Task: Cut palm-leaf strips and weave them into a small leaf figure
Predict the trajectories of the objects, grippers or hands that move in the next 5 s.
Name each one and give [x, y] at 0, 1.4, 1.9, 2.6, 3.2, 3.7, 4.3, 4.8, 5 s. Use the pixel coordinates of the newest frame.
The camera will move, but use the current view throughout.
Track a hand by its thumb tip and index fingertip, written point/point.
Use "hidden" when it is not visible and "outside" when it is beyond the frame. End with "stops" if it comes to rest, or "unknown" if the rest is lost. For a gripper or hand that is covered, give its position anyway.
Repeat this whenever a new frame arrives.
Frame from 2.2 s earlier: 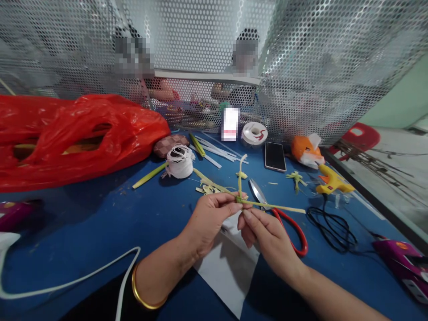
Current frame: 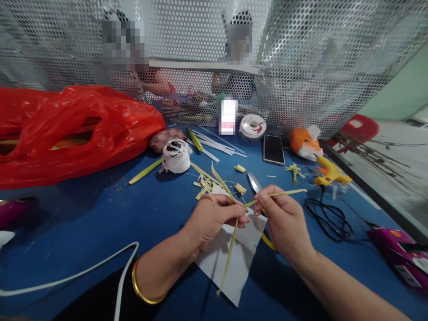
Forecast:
woven palm-leaf figure with long strips: [241, 208] [243, 208] [236, 194] [240, 206] [245, 209] [237, 198] [238, 205] [236, 199] [237, 198]
left hand: [250, 208]/[247, 212] [252, 210]/[250, 215] [242, 197]/[242, 193] [250, 222]/[246, 236] [252, 220]/[251, 232] [243, 199]/[241, 200] [240, 199]/[238, 203] [235, 187]/[238, 197] [236, 190]/[239, 191]
right hand: [258, 191]/[255, 202] [253, 195]/[253, 206] [261, 188]/[257, 197] [238, 208]/[242, 214] [250, 198]/[245, 203] [239, 208]/[251, 221] [240, 212]/[248, 228] [243, 207]/[248, 223] [244, 206]/[249, 223]

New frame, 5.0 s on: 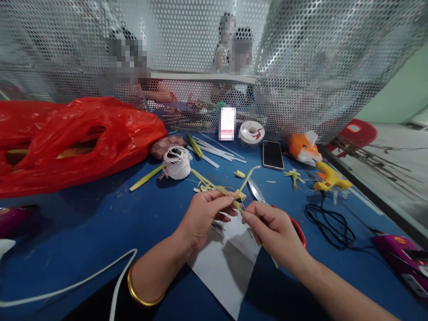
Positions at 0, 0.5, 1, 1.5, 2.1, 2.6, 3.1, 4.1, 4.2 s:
woven palm-leaf figure with long strips: [237, 204] [241, 206] [244, 215] [245, 215] [247, 217] [235, 203] [238, 206] [235, 199] [235, 198]
left hand: [236, 196]/[239, 198] [243, 203]/[242, 204] [244, 212]/[242, 220] [245, 204]/[250, 216] [247, 217]/[249, 226] [237, 199]/[239, 203] [238, 202]/[240, 205] [229, 195]/[232, 199] [226, 192]/[233, 199]
right hand: [244, 212]/[250, 229] [249, 199]/[248, 210] [251, 209]/[255, 222] [253, 200]/[256, 213] [251, 203]/[256, 216] [240, 208]/[234, 205] [243, 207]/[240, 212] stops

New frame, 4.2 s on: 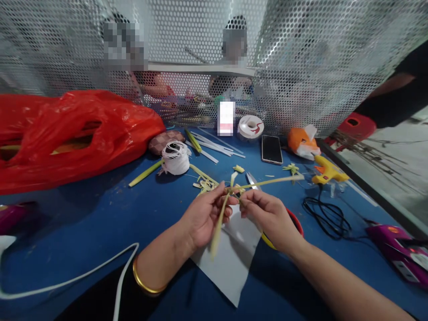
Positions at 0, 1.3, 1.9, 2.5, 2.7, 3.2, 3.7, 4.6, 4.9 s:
woven palm-leaf figure with long strips: [233, 192] [236, 193] [237, 194] [237, 195] [240, 197] [246, 204] [247, 204] [238, 194] [239, 195]
left hand: [224, 187]/[232, 193] [238, 195]/[234, 199] [241, 199]/[234, 198] [242, 199]/[239, 198] [244, 199]/[242, 198] [248, 209]/[248, 217] [248, 210]/[244, 224] [245, 199]/[236, 200] [243, 196]/[237, 197]
right hand: [241, 199]/[241, 208] [241, 199]/[243, 207] [237, 208]/[242, 214] [241, 205]/[245, 198] [249, 203]/[243, 200] [251, 196]/[249, 201] [250, 194]/[249, 204] [244, 208]/[245, 216] [242, 209]/[244, 217]

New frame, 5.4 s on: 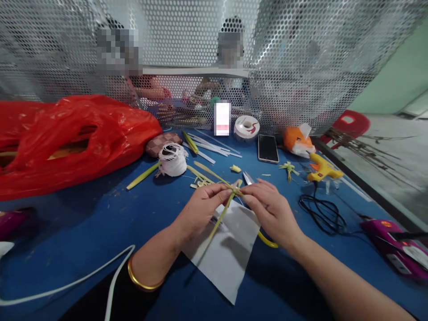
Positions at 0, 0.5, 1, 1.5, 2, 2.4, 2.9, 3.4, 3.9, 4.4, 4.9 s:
woven palm-leaf figure with long strips: [235, 191] [240, 203] [237, 202] [234, 198] [231, 201] [227, 198] [231, 199] [230, 200] [230, 194] [231, 201] [232, 197]
left hand: [234, 192]/[239, 198] [239, 204]/[242, 209] [238, 201]/[239, 205] [230, 195]/[232, 195] [236, 196]/[238, 193] [227, 194]/[231, 193] [237, 200]/[237, 198] [238, 203]/[236, 202] [232, 192]/[227, 188] [231, 193]/[232, 192] [233, 197]/[233, 193]
right hand: [243, 196]/[238, 197] [252, 184]/[252, 177] [258, 181]/[262, 163] [238, 201]/[241, 210] [233, 207]/[230, 213] [231, 213]/[227, 212] [243, 200]/[238, 199] [246, 196]/[237, 190] [232, 210]/[237, 212] [236, 208]/[242, 224] [235, 208]/[242, 226]

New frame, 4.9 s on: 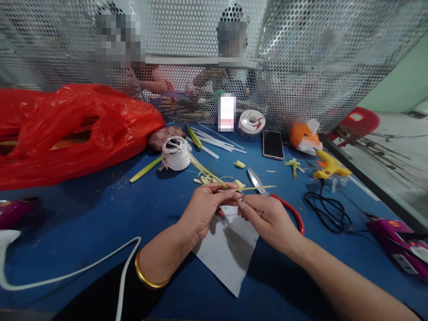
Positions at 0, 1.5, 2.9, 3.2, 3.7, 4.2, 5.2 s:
woven palm-leaf figure with long strips: [236, 192] [231, 197] [237, 200] [236, 195] [230, 190] [226, 188] [239, 205]
left hand: [237, 192]/[238, 188] [240, 191]/[242, 193] [246, 192]/[247, 196] [242, 190]/[244, 192] [232, 184]/[240, 184] [229, 181]/[234, 181] [249, 200]/[251, 207]
right hand: [240, 203]/[246, 221] [234, 232]/[226, 231] [244, 214]/[240, 219] [254, 191]/[254, 195] [247, 192]/[246, 196] [240, 196]/[245, 207] [253, 191]/[249, 198]

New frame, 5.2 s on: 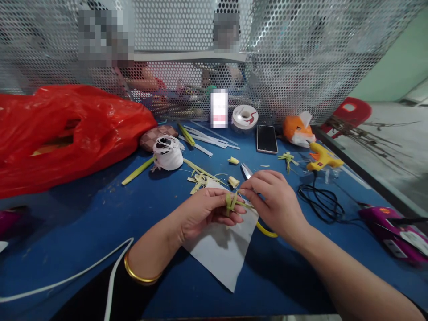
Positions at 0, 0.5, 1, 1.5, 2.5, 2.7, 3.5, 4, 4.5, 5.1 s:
woven palm-leaf figure with long strips: [231, 202] [222, 190] [224, 196] [227, 196] [229, 196] [231, 197] [232, 192] [229, 193] [230, 190] [231, 199]
left hand: [241, 197]/[243, 203] [226, 185]/[232, 189] [231, 192]/[235, 195] [233, 193]/[236, 196] [232, 194]/[229, 191] [233, 193]/[228, 193] [229, 187]/[230, 192] [230, 184]/[230, 190] [226, 184]/[231, 189] [231, 191]/[235, 196]
right hand: [244, 187]/[241, 194] [253, 187]/[245, 185] [251, 184]/[245, 181] [243, 192]/[245, 200] [241, 194]/[242, 199] [242, 194]/[242, 198] [243, 189]/[240, 189] [239, 192]/[241, 199] [240, 189]/[239, 190] [235, 197]/[238, 201]

